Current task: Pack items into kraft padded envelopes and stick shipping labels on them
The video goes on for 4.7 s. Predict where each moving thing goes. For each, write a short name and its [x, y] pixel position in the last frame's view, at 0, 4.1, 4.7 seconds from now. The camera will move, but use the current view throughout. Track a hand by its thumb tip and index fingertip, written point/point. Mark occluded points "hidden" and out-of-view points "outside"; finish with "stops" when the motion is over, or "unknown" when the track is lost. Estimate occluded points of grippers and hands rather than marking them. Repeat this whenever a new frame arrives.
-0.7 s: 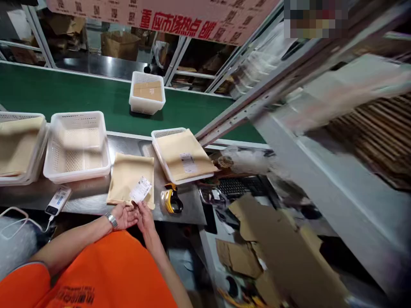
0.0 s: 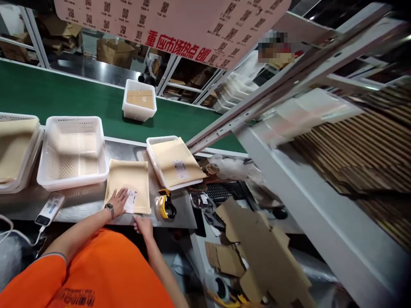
kraft padded envelope: [128, 186] [179, 158] [179, 158]
kraft padded envelope: [13, 149] [13, 149] [80, 157]
white shipping label: [130, 200] [186, 167] [186, 167]
white perforated plastic basket: [13, 151] [94, 156] [82, 156]
left hand: [124, 210]/[129, 194] [95, 189]/[91, 188] [60, 182]/[56, 178]
right hand: [131, 214]/[135, 220] [162, 267]/[163, 265] [110, 174]/[114, 166]

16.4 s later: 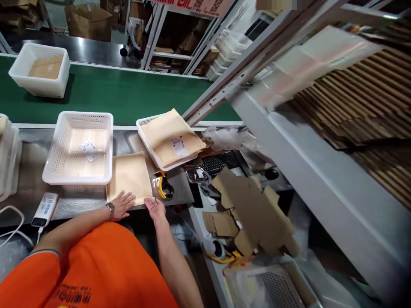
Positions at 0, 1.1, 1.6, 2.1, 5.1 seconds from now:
white shipping label: [89, 151] [94, 152] [96, 157] [114, 171] [123, 192]
left hand: [128, 214]/[134, 202] [105, 203]/[110, 199] [87, 173]/[88, 171] unknown
right hand: [151, 195]/[149, 196] [92, 155]/[91, 150] [83, 159]/[87, 163] [117, 187]/[117, 187] [126, 200]/[127, 205]

